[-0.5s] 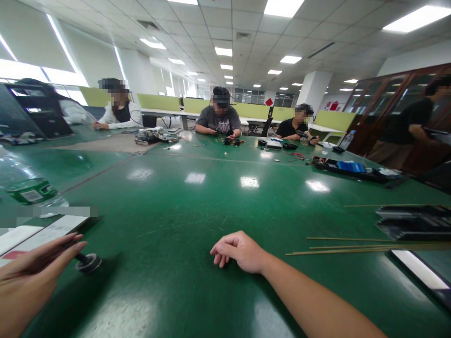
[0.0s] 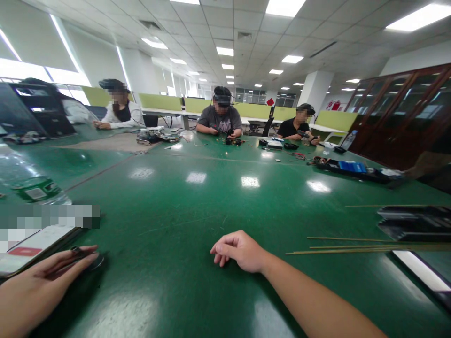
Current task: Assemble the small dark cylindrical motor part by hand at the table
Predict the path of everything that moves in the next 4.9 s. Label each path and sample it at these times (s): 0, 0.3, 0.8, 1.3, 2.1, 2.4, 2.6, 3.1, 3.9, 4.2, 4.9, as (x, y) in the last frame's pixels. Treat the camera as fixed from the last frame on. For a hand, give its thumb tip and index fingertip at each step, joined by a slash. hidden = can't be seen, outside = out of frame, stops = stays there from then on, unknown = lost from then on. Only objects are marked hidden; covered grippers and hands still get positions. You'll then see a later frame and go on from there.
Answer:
dark cylindrical motor part with gray sleeve and shaft: (153, 237) (180, 228) (215, 217) (216, 227) stops
right hand: (215, 249)/(211, 255) (215, 250)/(211, 255) (233, 232)/(227, 223) (224, 238)/(223, 223) (223, 234)/(220, 231) stops

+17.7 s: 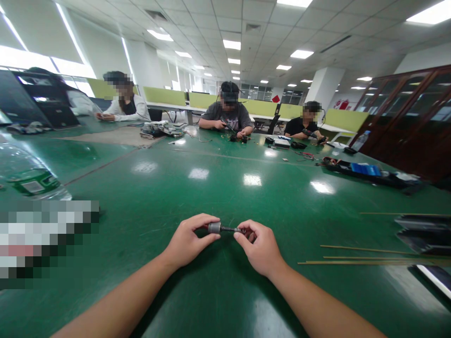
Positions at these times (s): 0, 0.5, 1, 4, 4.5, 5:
dark cylindrical motor part with gray sleeve and shaft: (221, 228) (220, 228) (219, 227) (62, 289) (125, 242) (158, 217)
right hand: (239, 234)/(237, 233) (239, 234)/(238, 233) (239, 234)/(238, 233) (228, 274)/(219, 257) (228, 280)/(218, 259) (228, 260)/(227, 228)

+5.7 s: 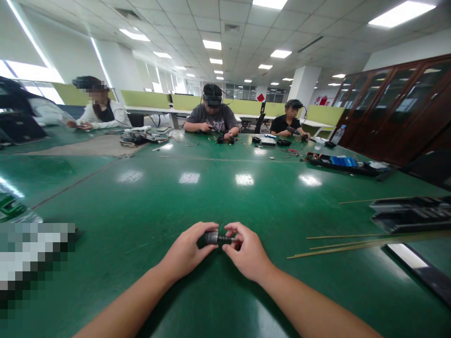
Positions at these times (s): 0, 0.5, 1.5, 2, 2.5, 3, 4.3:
left hand: (214, 243)/(219, 228) (218, 247)/(223, 237) (217, 245)/(219, 234) stops
right hand: (227, 247)/(226, 230) (225, 251)/(224, 239) (223, 242)/(219, 242) stops

